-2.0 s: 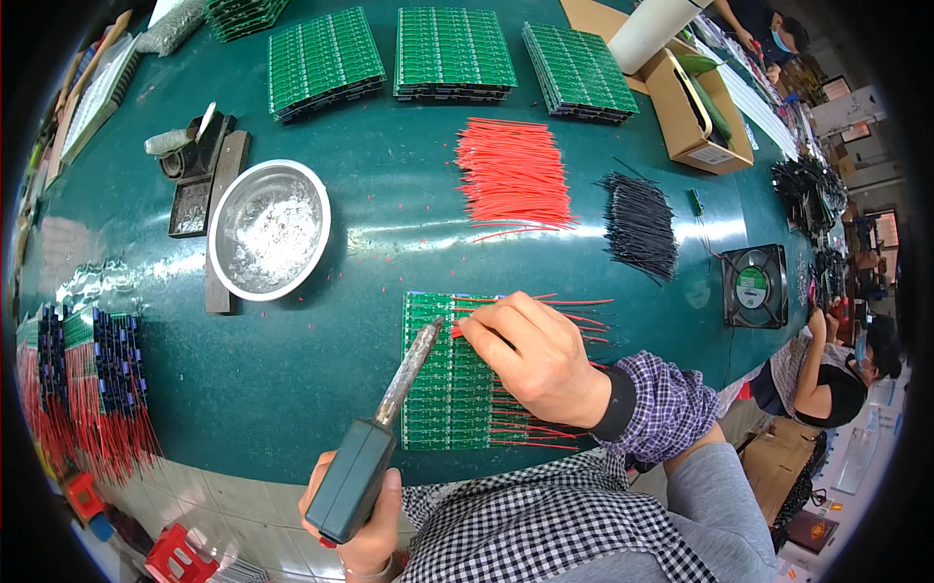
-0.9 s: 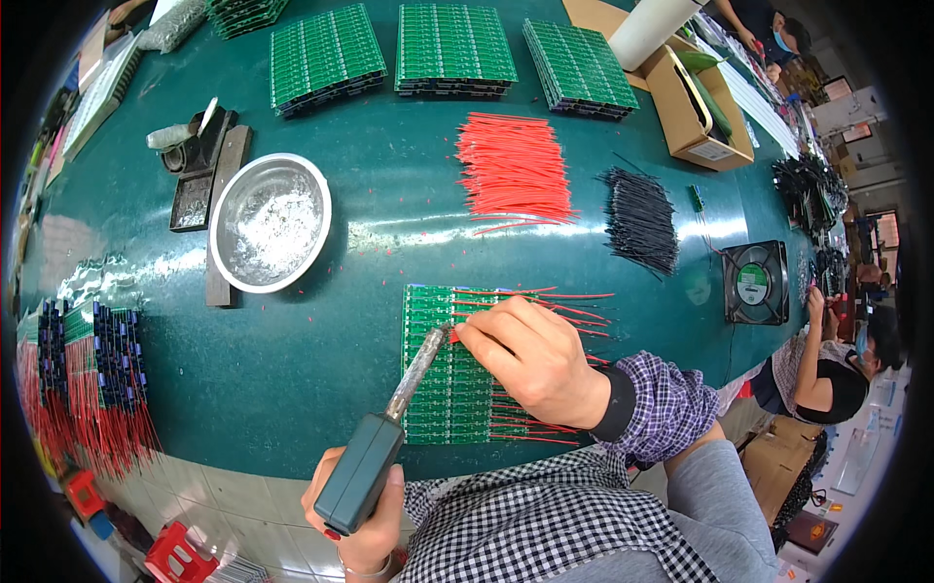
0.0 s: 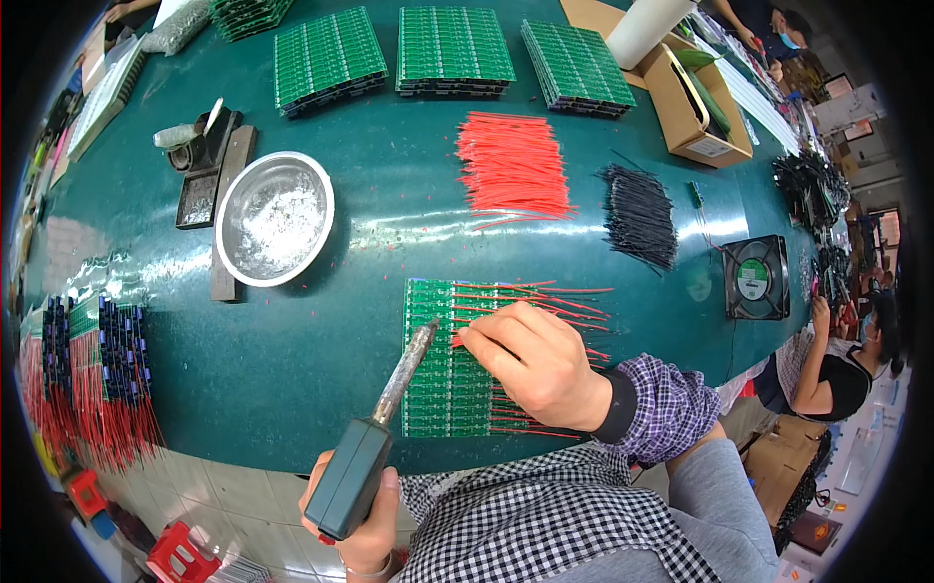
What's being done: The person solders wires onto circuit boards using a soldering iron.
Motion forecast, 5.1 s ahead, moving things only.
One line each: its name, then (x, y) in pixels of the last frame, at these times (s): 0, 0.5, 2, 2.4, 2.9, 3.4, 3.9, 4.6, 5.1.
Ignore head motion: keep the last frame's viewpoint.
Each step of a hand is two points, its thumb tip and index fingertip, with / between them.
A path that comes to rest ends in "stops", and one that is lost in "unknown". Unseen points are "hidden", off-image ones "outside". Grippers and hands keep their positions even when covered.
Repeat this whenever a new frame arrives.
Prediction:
soldering gun with dark teal handle: (363, 447) (373, 444) (375, 454) (326, 472) (332, 450) (373, 464) (374, 463) (363, 473) (375, 470)
small bunch of red wires: (457, 340) (458, 339) (455, 352) (454, 353) (458, 363) (456, 360) (456, 359) (454, 370) (453, 369)
left hand: (388, 471)/(364, 458) (394, 473)/(373, 459) (396, 482)/(375, 469) (354, 490)/(307, 470) (362, 476)/(325, 452) (394, 488)/(373, 477) (395, 489)/(376, 480) (391, 495)/(364, 479) (397, 495)/(375, 483)
right hand: (485, 354)/(472, 330) (483, 356)/(471, 332) (482, 367)/(467, 343) (481, 366)/(467, 344) (486, 379)/(474, 353) (484, 376)/(473, 356) (483, 377)/(471, 351) (483, 388)/(469, 363) (481, 388)/(467, 364)

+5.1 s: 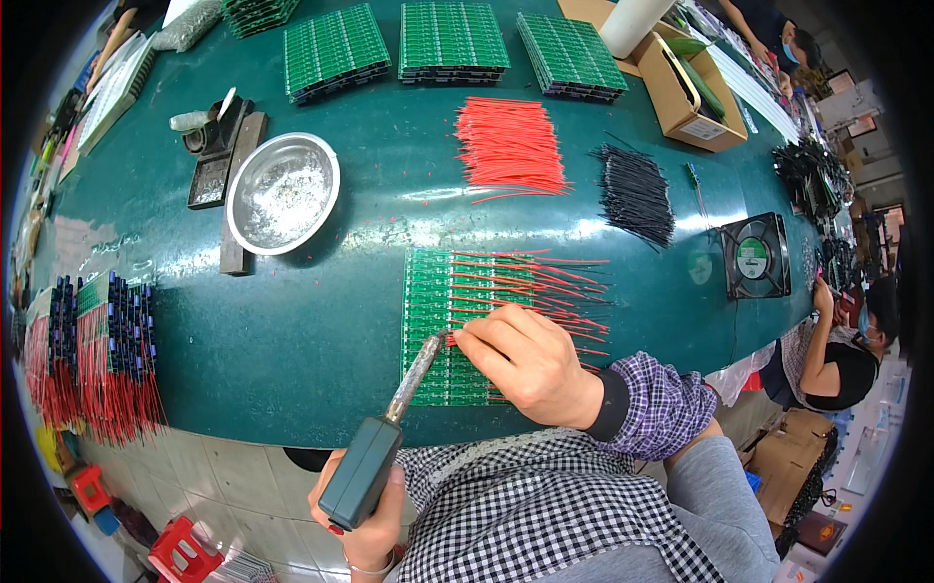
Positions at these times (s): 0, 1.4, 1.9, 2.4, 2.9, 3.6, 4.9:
soldering gun with dark teal handle: (374, 443) (373, 452) (364, 461) (367, 462) (376, 460) (365, 467) (362, 474)
small bunch of red wires: (452, 338) (453, 350) (454, 349) (454, 361) stops
left hand: (395, 470)/(373, 457) (395, 479)/(373, 465) (389, 486)/(365, 473) (393, 486)/(369, 472) (396, 487)/(374, 475) (392, 489)/(367, 476) (388, 500)/(362, 488)
right hand: (480, 359)/(466, 333) (480, 369)/(468, 346) (481, 367)/(468, 346) (481, 376)/(468, 355) (481, 378)/(468, 356) (482, 380)/(468, 358) (480, 384)/(465, 365)

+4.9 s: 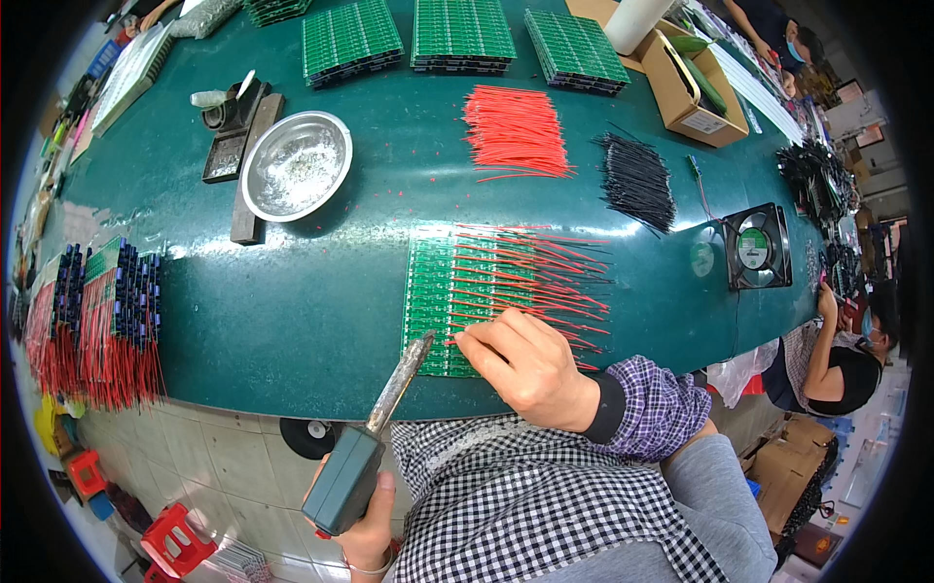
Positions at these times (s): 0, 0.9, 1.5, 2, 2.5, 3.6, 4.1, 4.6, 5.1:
small bunch of red wires: (454, 340) (455, 351) (455, 350) (456, 350) (456, 347) (459, 359) (458, 359) (454, 357) (470, 345)
left hand: (383, 479)/(358, 466) (391, 478)/(368, 466) (383, 483)/(358, 471) (391, 475)/(369, 465) (385, 481)/(357, 464) (374, 483)/(345, 460) (391, 486)/(368, 472) (391, 489)/(368, 476) (370, 474)/(338, 456)
right hand: (480, 359)/(465, 337) (483, 372)/(468, 350) (482, 369)/(469, 350) (483, 368)/(468, 349) (481, 366)/(469, 350) (484, 379)/(470, 360) (478, 371)/(469, 360) (477, 371)/(467, 359) (495, 365)/(483, 350)

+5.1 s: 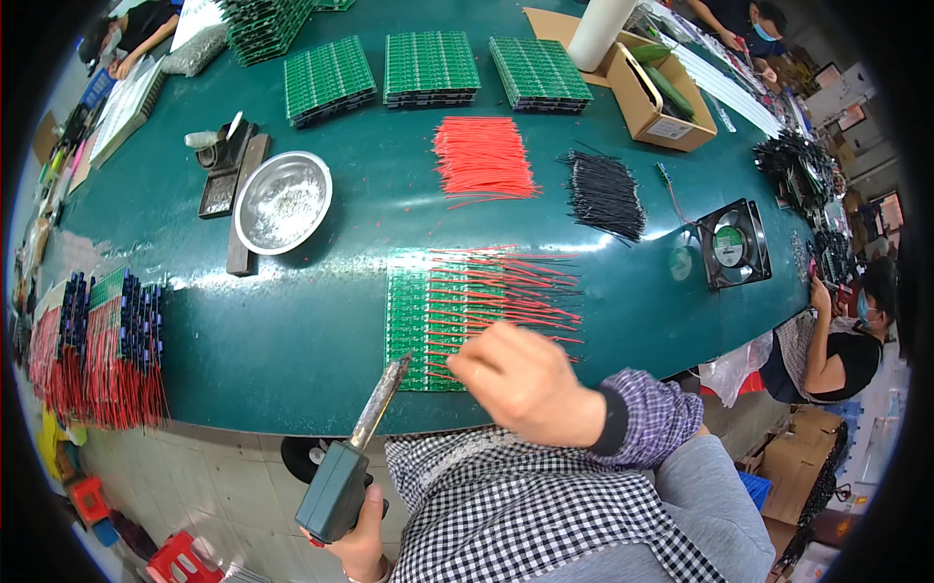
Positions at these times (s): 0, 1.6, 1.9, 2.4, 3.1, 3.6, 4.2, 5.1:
soldering gun with dark teal handle: (344, 466) (367, 483) (369, 482) (345, 483) (359, 483) (351, 486) (224, 491) (242, 333)
green circuit board panel with wires: (445, 319) (445, 319) (445, 319) (445, 319) (445, 319) (445, 319) (445, 319) (460, 331)
small bunch of red wires: (448, 360) (434, 381) (435, 381) hidden hidden hidden hidden hidden
left hand: (364, 489)/(333, 471) (386, 503)/(362, 493) (389, 504)/(370, 496) (371, 503)/(343, 489) (386, 506)/(352, 493) (373, 509)/(346, 496) (258, 459)/(224, 452) (288, 355)/(263, 338)
right hand: (473, 377)/(460, 364) (447, 381)/(449, 377) (447, 381)/(449, 376) (445, 379)/(449, 376) (442, 381)/(445, 375) (442, 382)/(446, 376) (443, 385)/(449, 379) (455, 419)/(408, 358)

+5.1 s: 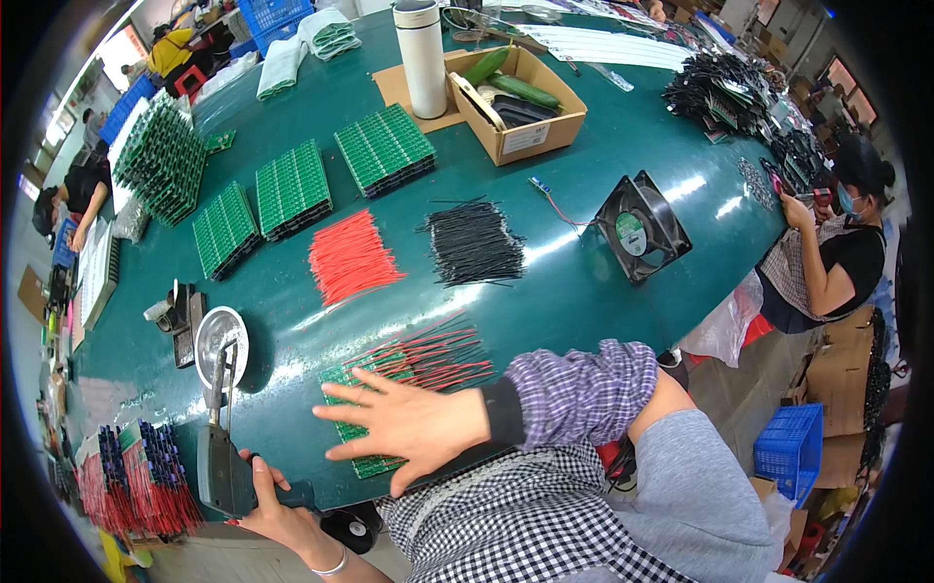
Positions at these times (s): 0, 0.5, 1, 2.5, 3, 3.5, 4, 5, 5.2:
soldering gun with dark teal handle: (219, 452) (255, 465) (258, 455) hidden (280, 476) (324, 477) (335, 470) (334, 479) (335, 484)
small bunch of black wires: hidden (455, 244) (455, 244) (445, 278) (377, 355) (357, 367) (355, 369) (354, 369) (354, 376)
left hand: (253, 461)/(235, 452) (290, 477)/(266, 465) (295, 468)/(265, 455) (294, 471)/(304, 478) (316, 504)/(296, 480) (354, 496)/(323, 483) (357, 489)/(337, 481) (358, 497)/(336, 488) (363, 503)/(330, 489)
right hand: (392, 484)/(336, 445) (463, 247)/(457, 246) (473, 247)/(461, 243) (449, 334)/(449, 322) (402, 371)/(381, 359) (383, 376)/(360, 366) (380, 378)/(363, 365) stops

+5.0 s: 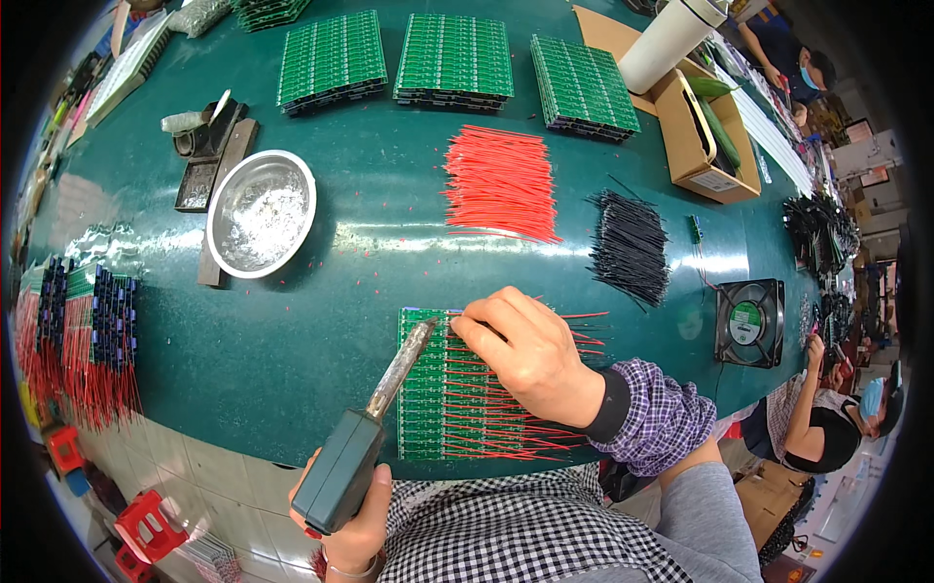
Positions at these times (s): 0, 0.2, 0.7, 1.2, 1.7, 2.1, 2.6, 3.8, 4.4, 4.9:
soldering gun with dark teal handle: (353, 439) (350, 444) (362, 440) (352, 447) (346, 448) (358, 447) (366, 444) (364, 442) (201, 408) (345, 455)
small bunch of black wires: (452, 321) (454, 333) (453, 332) (449, 330) (453, 333) (453, 342) (452, 343) (449, 341) (446, 343) (448, 354)
left hand: (379, 471)/(353, 452) (379, 476)/(343, 449) (382, 472)/(364, 460) (376, 477)/(353, 463) (376, 479)/(341, 458) (379, 479)/(356, 463) (384, 477)/(366, 469) (382, 475)/(361, 462) (261, 438)/(219, 409) (377, 485)/(340, 467)
right hand: (480, 347)/(467, 322) (481, 355)/(469, 329) (479, 357)/(462, 328) (477, 358)/(461, 327) (481, 360)/(468, 332) (478, 365)/(467, 344) (478, 369)/(463, 342) (477, 366)/(462, 341) (476, 367)/(462, 343) (476, 379)/(463, 354)

